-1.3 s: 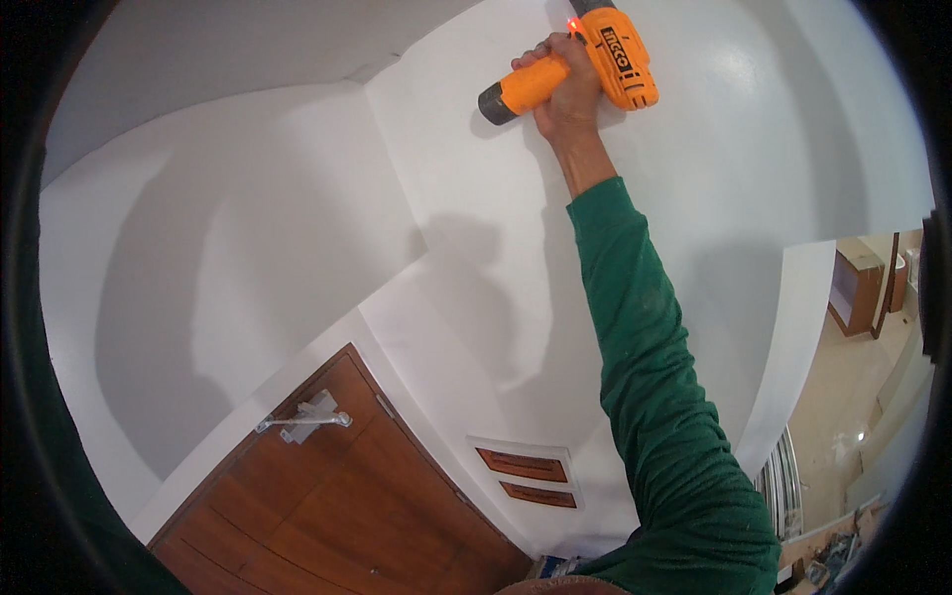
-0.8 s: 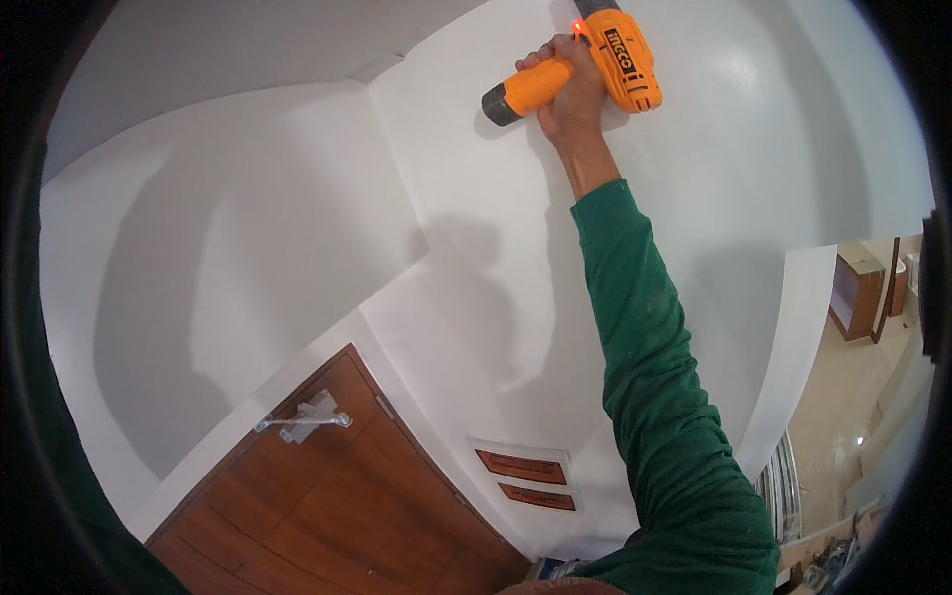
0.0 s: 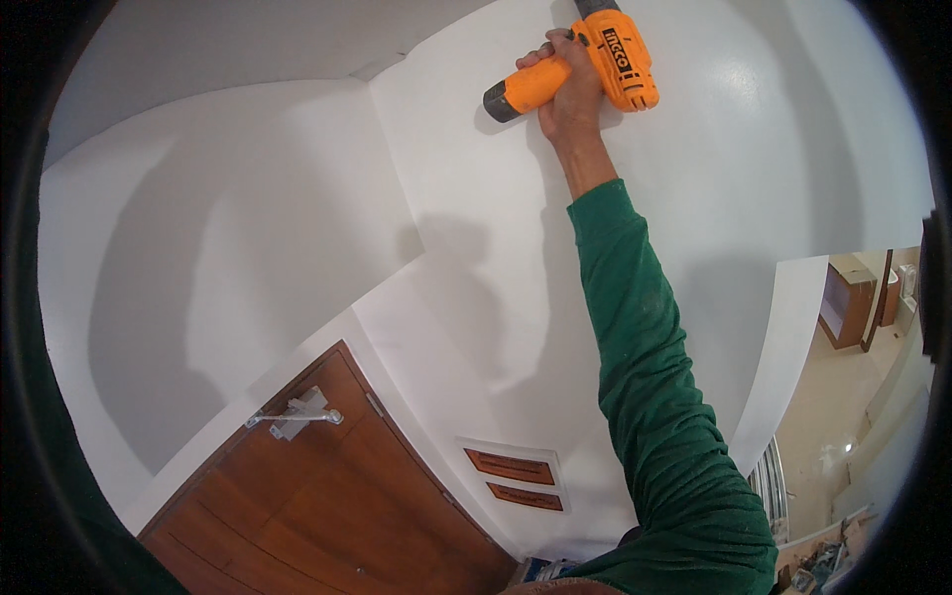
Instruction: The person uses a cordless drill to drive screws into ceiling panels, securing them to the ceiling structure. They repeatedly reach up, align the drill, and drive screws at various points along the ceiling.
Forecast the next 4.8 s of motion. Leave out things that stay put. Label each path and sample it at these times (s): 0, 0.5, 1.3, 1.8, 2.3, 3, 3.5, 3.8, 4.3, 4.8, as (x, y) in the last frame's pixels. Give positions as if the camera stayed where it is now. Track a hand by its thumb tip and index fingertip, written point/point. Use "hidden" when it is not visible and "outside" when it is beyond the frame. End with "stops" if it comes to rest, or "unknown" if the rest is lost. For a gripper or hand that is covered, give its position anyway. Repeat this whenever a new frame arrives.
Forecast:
orange cordless drill: (616, 55) (614, 55) (673, 185) (735, 481) outside outside outside outside outside outside
right hand: (554, 42)/(552, 37) (555, 44)/(555, 45) (627, 184)/(623, 169) (714, 500)/(706, 483) outside outside/(776, 593) outside (779, 594)/outside (784, 592)/(790, 590) (641, 591)/(647, 589)

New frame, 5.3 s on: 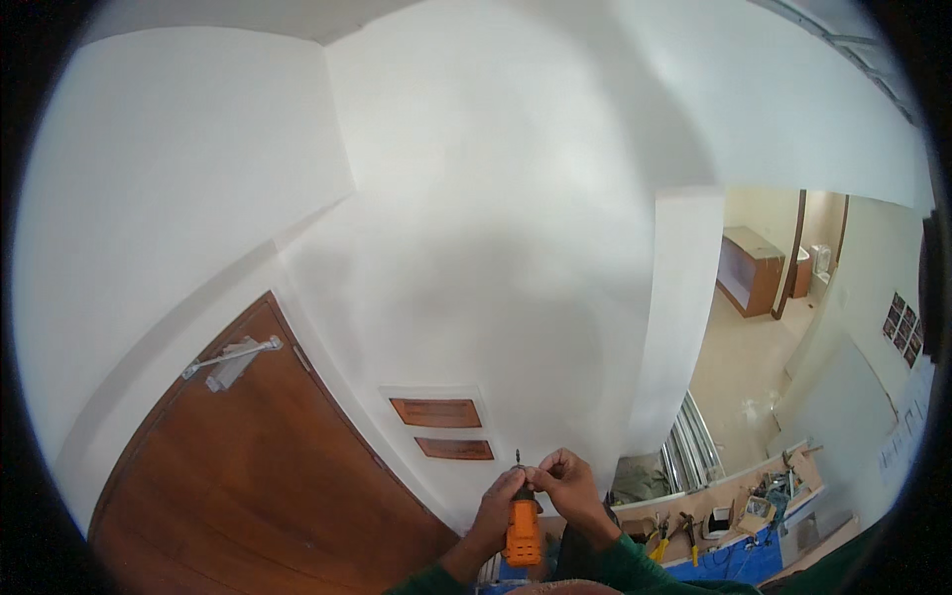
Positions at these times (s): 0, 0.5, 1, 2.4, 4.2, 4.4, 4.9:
orange cordless drill: (522, 531) (527, 403) (610, 314) (549, 118) (542, 95) (525, 94) (533, 82)
small black screw: hidden hidden (448, 137) outside outside outside outside
left hand: (517, 471)/(533, 477) (493, 328)/(510, 329) (444, 142)/(471, 153) outside/(502, 1) outside outside outside
right hand: (534, 467)/(540, 472) (493, 459)/(516, 399) (527, 326)/(537, 290) (490, 103)/(494, 98) (487, 78)/(489, 70) (470, 78)/(474, 68) (470, 75)/(475, 68)

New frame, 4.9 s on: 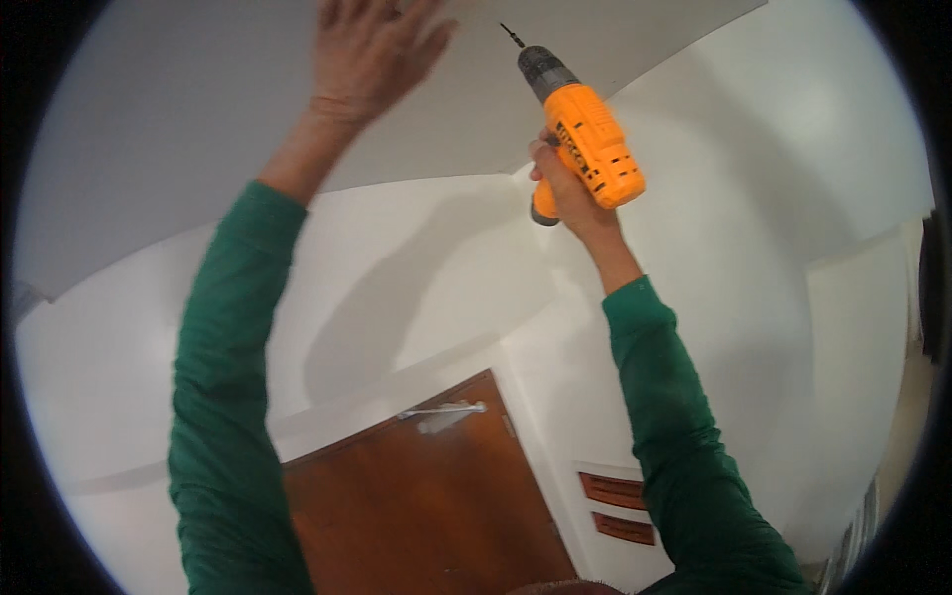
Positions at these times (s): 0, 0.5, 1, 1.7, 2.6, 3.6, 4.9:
orange cordless drill: (591, 140) (600, 144) (619, 134) (619, 132) (630, 124) (622, 119) (620, 104)
small black screw: (504, 27) hidden hidden (527, 30) hidden hidden hidden
right hand: (531, 156)/(539, 147) (542, 152)/(550, 143) (562, 148)/(571, 131) (579, 142)/(593, 143) (584, 150)/(593, 134) (575, 133)/(591, 136) (575, 128)/(590, 120)

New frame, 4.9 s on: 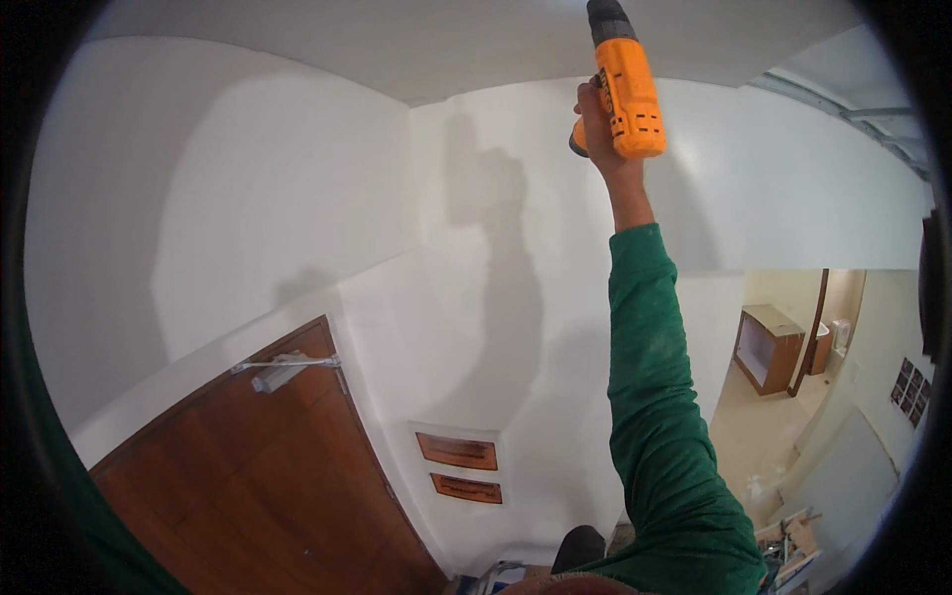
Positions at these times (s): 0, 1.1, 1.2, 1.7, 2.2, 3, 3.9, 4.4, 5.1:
right hand: (577, 88)/(587, 89) (574, 92)/(584, 91) (573, 92)/(585, 90) (575, 92)/(586, 91) (575, 92)/(586, 93) (580, 89)/(591, 91) (579, 89)/(594, 85) (588, 87)/(599, 83) (590, 84)/(605, 81)

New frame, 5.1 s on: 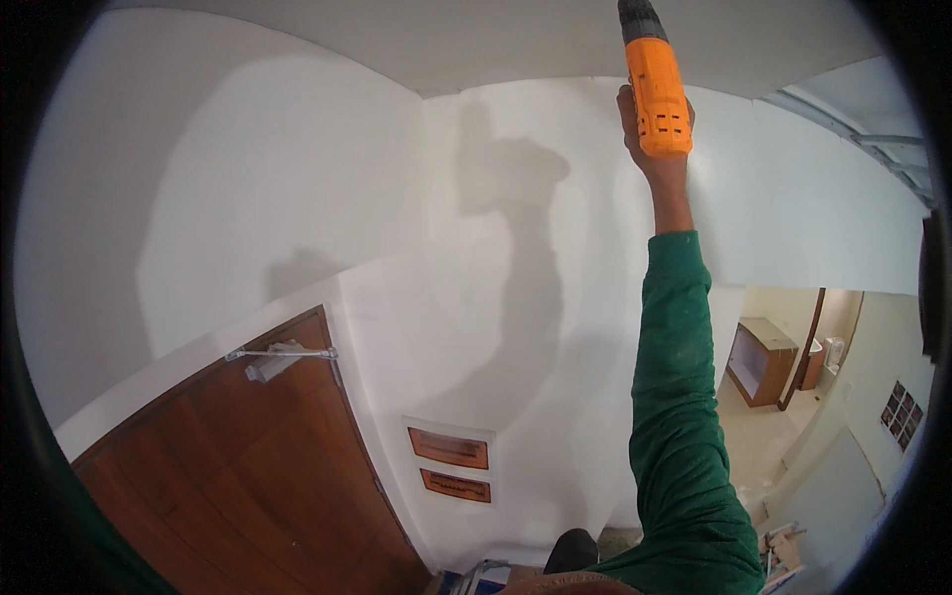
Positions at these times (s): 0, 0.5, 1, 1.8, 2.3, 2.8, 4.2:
orange cordless drill: (656, 94) (652, 93) (696, 239) (691, 316) (756, 398) (696, 573) outside
right hand: (618, 88)/(633, 86) (619, 97)/(632, 78) (667, 209)/(675, 201) (661, 285)/(670, 267) (714, 375)/(723, 358) (666, 577)/(673, 573) outside

